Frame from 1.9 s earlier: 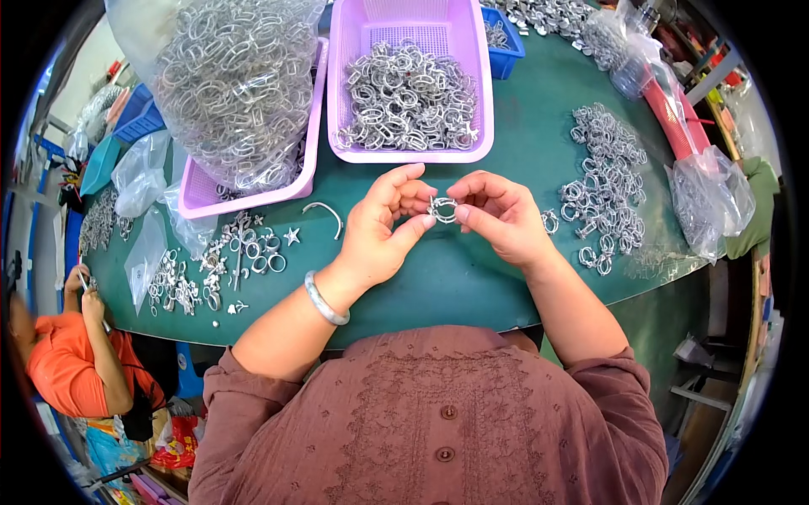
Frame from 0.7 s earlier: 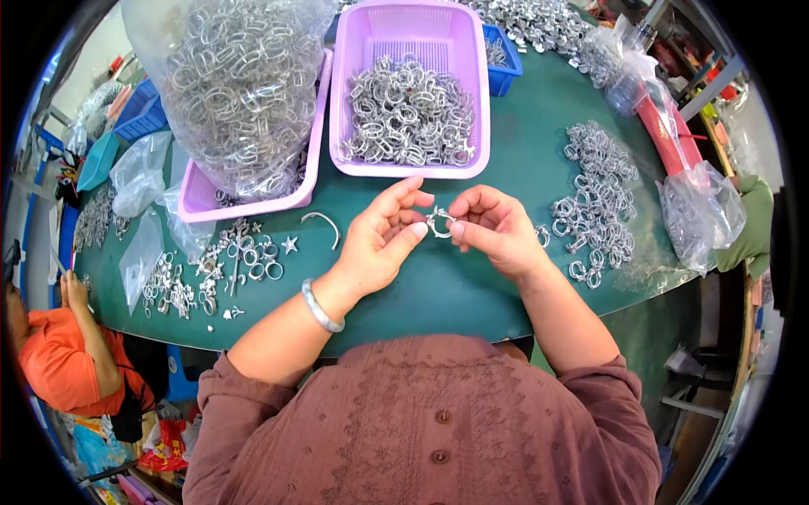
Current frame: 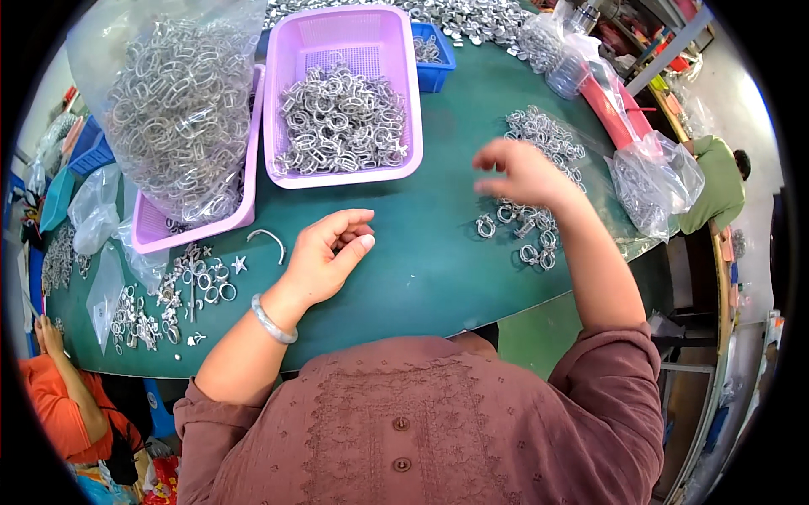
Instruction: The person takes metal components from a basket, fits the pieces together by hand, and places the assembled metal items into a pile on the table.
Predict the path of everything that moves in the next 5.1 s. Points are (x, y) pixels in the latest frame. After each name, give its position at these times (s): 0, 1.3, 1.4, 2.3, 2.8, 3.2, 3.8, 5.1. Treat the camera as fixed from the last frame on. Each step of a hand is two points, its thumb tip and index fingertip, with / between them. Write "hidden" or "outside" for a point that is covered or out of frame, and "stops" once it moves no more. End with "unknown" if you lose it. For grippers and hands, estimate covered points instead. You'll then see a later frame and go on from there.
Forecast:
silver metal ring clasp: (485, 226) (364, 219) stops
left hand: (366, 242)/(371, 216) (360, 230)/(360, 200) (363, 235)/(363, 204) (371, 238)/(373, 219) (364, 233)/(369, 214) (364, 232)/(367, 212) (369, 240)/(366, 206) (366, 235)/(369, 203)
right hand: (483, 189)/(480, 164) (378, 233)/(385, 220) (378, 232)/(389, 223) (384, 226)/(385, 216) (382, 228)/(389, 217) (382, 228)/(388, 217) (384, 229)/(388, 217) (385, 232)/(383, 207)

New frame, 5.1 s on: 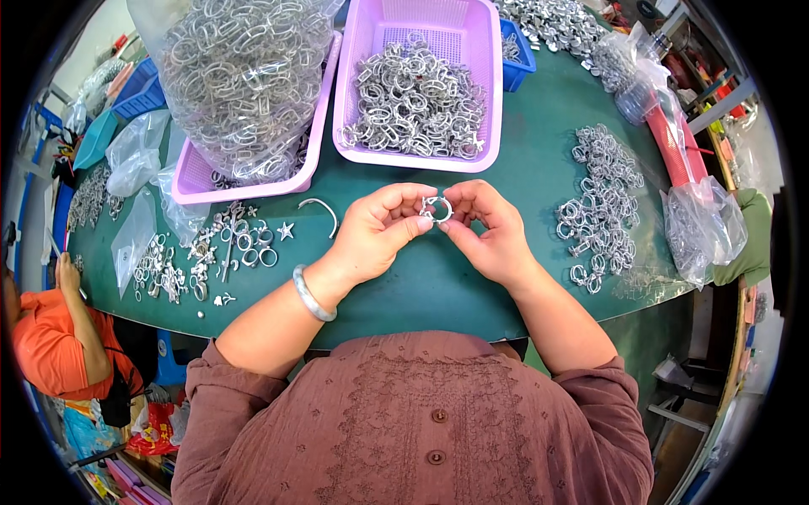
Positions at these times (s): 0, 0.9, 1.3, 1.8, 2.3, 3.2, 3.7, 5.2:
silver metal ring clasp: (437, 210) (437, 206) (433, 204) (430, 200) (427, 198) (409, 108) hidden hidden
silver metal ring clasp: hidden hidden hidden hidden hidden hidden (576, 153) (431, 196)
left hand: (430, 223)/(437, 191) (427, 216)/(436, 189) (418, 205)/(434, 196) (409, 193)/(437, 209) (408, 190)/(437, 212) (389, 104)/(417, 131) (444, 110)/(459, 119) (431, 213)/(433, 183)
right hand: (446, 223)/(450, 198) (445, 222)/(450, 197) (447, 221)/(450, 197) (448, 220)/(447, 199) (447, 221)/(448, 199) (579, 162)/(578, 154) (584, 160)/(582, 155) (444, 212)/(438, 180)

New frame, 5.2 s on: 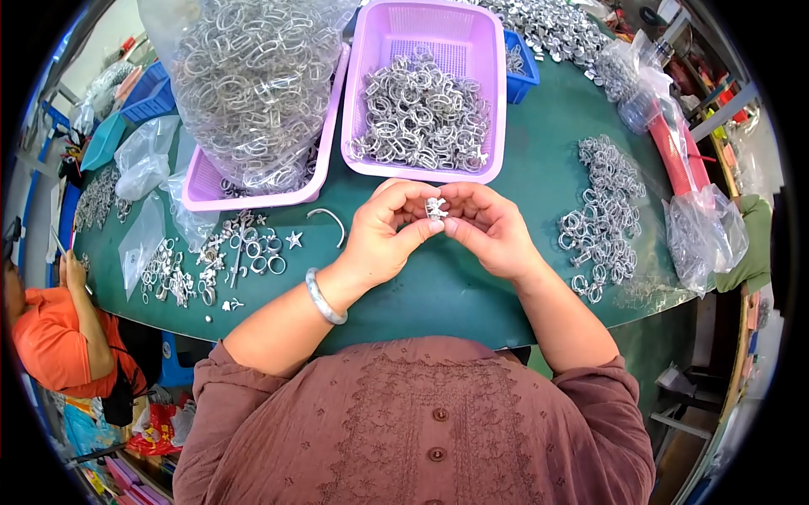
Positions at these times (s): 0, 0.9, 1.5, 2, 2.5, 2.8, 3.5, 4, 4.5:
left hand: (436, 225)/(437, 196) (437, 227)/(422, 208) (436, 224)/(435, 194) (432, 222)/(435, 186) (429, 219)/(433, 186) (429, 219)/(430, 183) (431, 221)/(434, 188) stops
right hand: (449, 224)/(443, 193) (445, 225)/(438, 211) (449, 219)/(461, 196) (454, 217)/(460, 187) (457, 216)/(463, 187) (461, 212)/(464, 184) (462, 206)/(458, 186) (461, 206)/(453, 192) (460, 210)/(454, 197)

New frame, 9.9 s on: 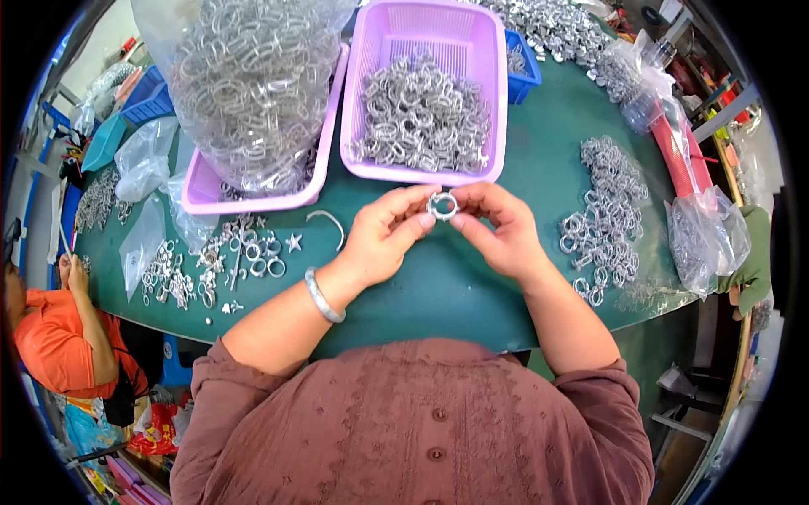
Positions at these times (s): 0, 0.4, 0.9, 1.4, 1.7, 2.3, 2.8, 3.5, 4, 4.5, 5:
silver metal ring clasp: (442, 206) (442, 207) (442, 206) (442, 206) (441, 201) (439, 202) (437, 203) (435, 203) (422, 131) hidden hidden
left hand: (429, 220)/(436, 189) (430, 217)/(440, 195) (430, 219)/(439, 194) (433, 222)/(441, 202) (428, 213)/(440, 207) (421, 207)/(443, 220) (415, 202)/(442, 222) (412, 204)/(435, 223) (407, 126)/(425, 151) (423, 127)/(441, 139) (427, 217)/(437, 214)
right hand: (456, 219)/(454, 200) (456, 218)/(455, 200) (457, 220)/(455, 199) (459, 216)/(456, 200) (459, 215)/(456, 199) (457, 214)/(456, 204) (456, 216)/(457, 205) (453, 217)/(453, 209) (497, 196)/(497, 178) (597, 169)/(602, 151) (609, 177)/(615, 165)

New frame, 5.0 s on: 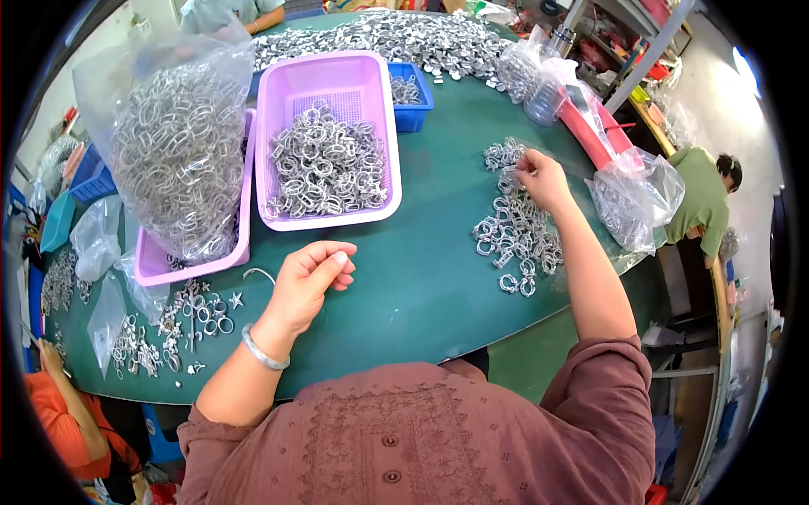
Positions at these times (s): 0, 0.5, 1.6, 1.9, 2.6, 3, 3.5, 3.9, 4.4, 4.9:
silver metal ring clasp: (517, 172) (528, 174) (353, 242) stops
right hand: (519, 174)/(522, 161) (532, 181)/(528, 169) (370, 234)/(361, 224) unknown

